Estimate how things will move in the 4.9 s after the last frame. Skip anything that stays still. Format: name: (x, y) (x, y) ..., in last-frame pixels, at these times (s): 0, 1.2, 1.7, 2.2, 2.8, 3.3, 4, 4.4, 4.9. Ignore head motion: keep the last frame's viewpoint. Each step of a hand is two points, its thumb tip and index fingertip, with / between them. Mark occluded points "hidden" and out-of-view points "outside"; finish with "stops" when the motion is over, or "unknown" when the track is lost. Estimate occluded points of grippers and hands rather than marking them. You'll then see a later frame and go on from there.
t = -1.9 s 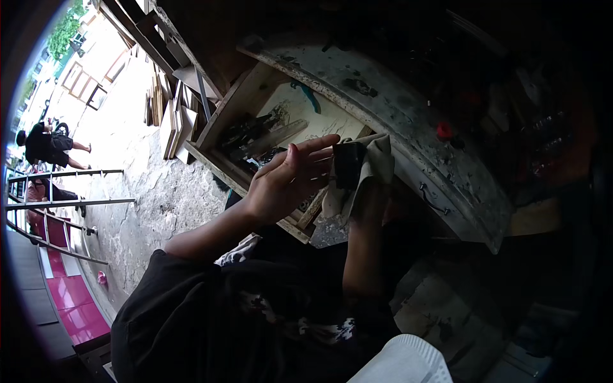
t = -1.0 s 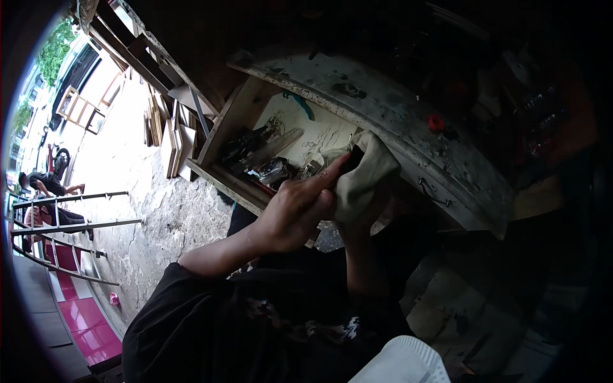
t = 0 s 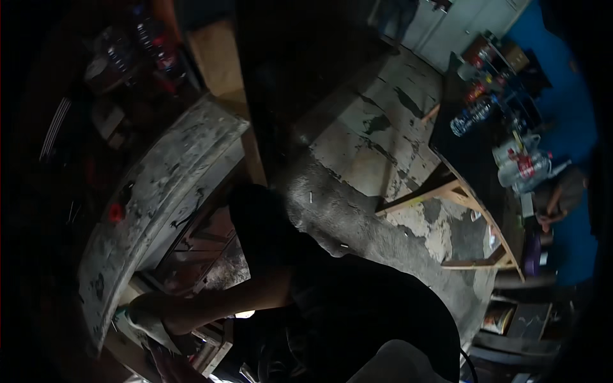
beige cloth rag: (148, 321) (157, 285) (169, 298) (163, 329) (168, 299) (167, 345) (164, 264) (154, 338) (161, 288)
large black binder clip: hidden (141, 341) (153, 324) (143, 353) (151, 360) (143, 369) (133, 382) (140, 373) (149, 363)
left hand: (186, 347)/(150, 331) (159, 370)/(132, 354) (157, 358)/(133, 333) (167, 356)/(125, 342) (144, 370)/(132, 346) (205, 338)/(171, 336) outside/(107, 361) (178, 347)/(142, 342) (140, 379)/(119, 336)
right hand: (146, 326)/(139, 320) (135, 277)/(137, 289) (147, 308)/(143, 308) (162, 339)/(147, 324) (153, 308)/(147, 299) (181, 347)/(164, 332) (143, 256)/(133, 242) (164, 339)/(138, 310) (149, 276)/(138, 280)

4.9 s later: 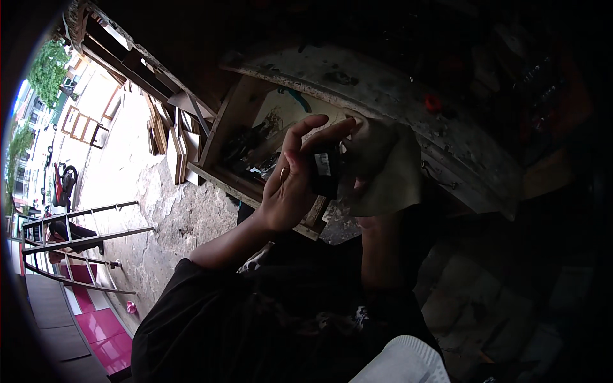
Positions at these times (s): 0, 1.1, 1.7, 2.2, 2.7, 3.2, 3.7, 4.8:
beige cloth rag: (383, 168) (349, 185) (471, 193) (462, 185) (457, 180) (450, 177) stops
large black binder clip: (324, 169) (300, 160) hidden hidden (418, 21) (410, 19) stops
large black binder clip: (388, 38) (388, 38) (388, 38) (388, 38) (388, 38) (388, 38) (391, 24) (413, 34)
left hand: (285, 150)/(325, 117) (309, 153)/(311, 143) (385, 10)/(389, 2) (428, 22)/(430, 7) (418, 31)/(415, 24) (408, 32)/(401, 11) (408, 14)/(396, 14) (403, 18)/(393, 15)
right hand: (398, 156)/(379, 136) (319, 178)/(335, 153) (494, 209)/(496, 171) (482, 178)/(473, 157) (476, 175)/(468, 154) (467, 182)/(468, 155) (460, 178)/(465, 150) (463, 185)/(459, 151)

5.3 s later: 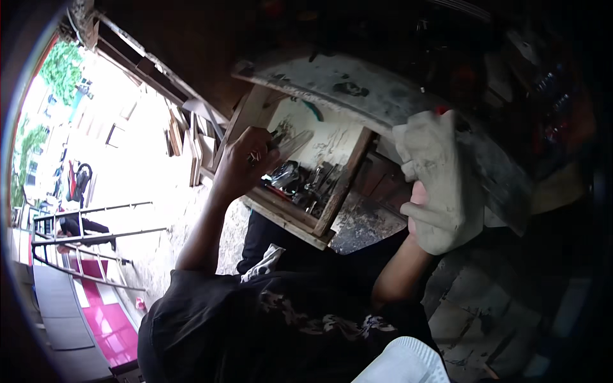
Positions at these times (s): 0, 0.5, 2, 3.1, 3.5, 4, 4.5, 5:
beige cloth rag: (439, 180) (456, 205) (361, 179) (381, 222) (383, 220) (385, 220) stops
gray metal staple gun: (285, 175) (292, 176) (311, 170) (401, 86) (397, 89) (388, 86) (391, 89) (382, 91)
left hand: (276, 151)/(269, 140) (287, 192)/(286, 163) (273, 170)/(316, 149) (408, 98)/(408, 68) (397, 116)/(403, 86) (397, 98)/(381, 67) (388, 103)/(389, 70) (373, 91)/(360, 70)
right hand: (450, 174)/(445, 151) (452, 188)/(465, 169) (328, 199)/(334, 161) (384, 207)/(378, 203) (377, 208)/(375, 212) (383, 207)/(381, 212) (381, 204)/(378, 208) (389, 210)/(383, 203)

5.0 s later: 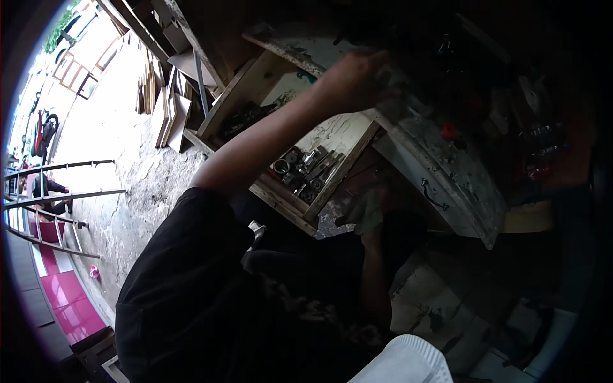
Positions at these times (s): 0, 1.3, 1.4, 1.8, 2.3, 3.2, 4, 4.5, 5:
beige cloth rag: (366, 211) (372, 212) (363, 194) (327, 152) (361, 155) (320, 171) (328, 172) (358, 178) (370, 194)
gray metal staple gun: (400, 94) (419, 97) stops
small black metal piece: hidden (290, 125) (298, 133) (297, 139) (296, 147) hidden hidden (257, 136) (307, 154)
left hand: (392, 92)/(384, 68) (279, 120)/(287, 119) (286, 125)/(302, 122) (305, 150)/(315, 130) (283, 135)/(296, 135) (302, 146)/(315, 141) (305, 146)/(307, 143) (258, 130)/(259, 124) (295, 129)/(308, 138)
right hand: (369, 203)/(362, 195) (360, 206)/(382, 173) (345, 190)/(368, 150) (305, 148)/(314, 134) (377, 145)/(340, 129) (299, 181)/(313, 150) (329, 165)/(326, 144) (358, 152)/(352, 136) (393, 183)/(402, 169)

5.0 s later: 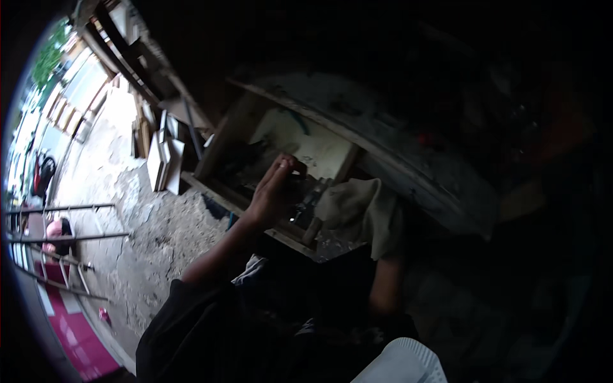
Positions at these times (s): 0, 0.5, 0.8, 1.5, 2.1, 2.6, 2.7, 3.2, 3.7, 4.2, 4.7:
beige cloth rag: (362, 211) (367, 227) (363, 230) (352, 227) (350, 227) (345, 222) (345, 221) (355, 233) (376, 229) (386, 250) (355, 209)
small black metal piece: (295, 182) (297, 136) (305, 111) (408, 143) (416, 140) (415, 137) stops
green and black pliers: (243, 155) (243, 155) (243, 155) (243, 155) (243, 155) (243, 155) (243, 155) (243, 155) (243, 155) (248, 156) (270, 163)
left hand: (282, 161)/(294, 168) (294, 103)/(311, 119) (305, 83)/(320, 99) (410, 156)/(416, 140) (404, 144)/(426, 142) (391, 140)/(403, 144) (392, 139)/(403, 141) (352, 181)/(359, 168) (247, 186)/(243, 177) (243, 162)/(239, 142) (268, 178)/(264, 162)
right hand: (382, 197)/(387, 182) (373, 215)/(369, 209) (366, 214)/(358, 213) (364, 216)/(349, 216) (352, 217)/(347, 214) (344, 216)/(342, 213) (343, 217)/(343, 213) (359, 219)/(352, 216) (364, 225)/(359, 206) (381, 236)/(375, 231) (344, 209)/(345, 199)

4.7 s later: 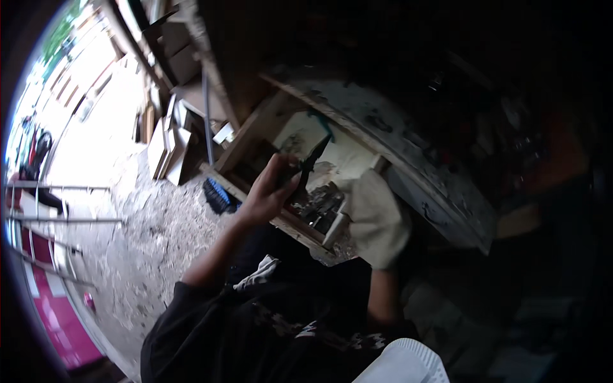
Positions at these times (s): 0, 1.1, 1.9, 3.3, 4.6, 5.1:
beige cloth rag: (376, 218) (356, 212) (362, 211) (351, 238) (343, 225) (352, 232)
green and black pliers: (306, 168) (386, 189) (360, 196) (355, 179) (472, 200) (472, 200)
left hand: (300, 182)/(296, 166) (362, 208)/(359, 184) (366, 211)/(358, 181) (360, 183)/(353, 158) (445, 228)/(465, 211) (330, 241)/(332, 230)
right hand: (367, 218)/(367, 209) (345, 204)/(349, 199) (356, 201)/(367, 189) (339, 239)/(342, 229) (338, 220)/(338, 211) (349, 222)/(348, 209)

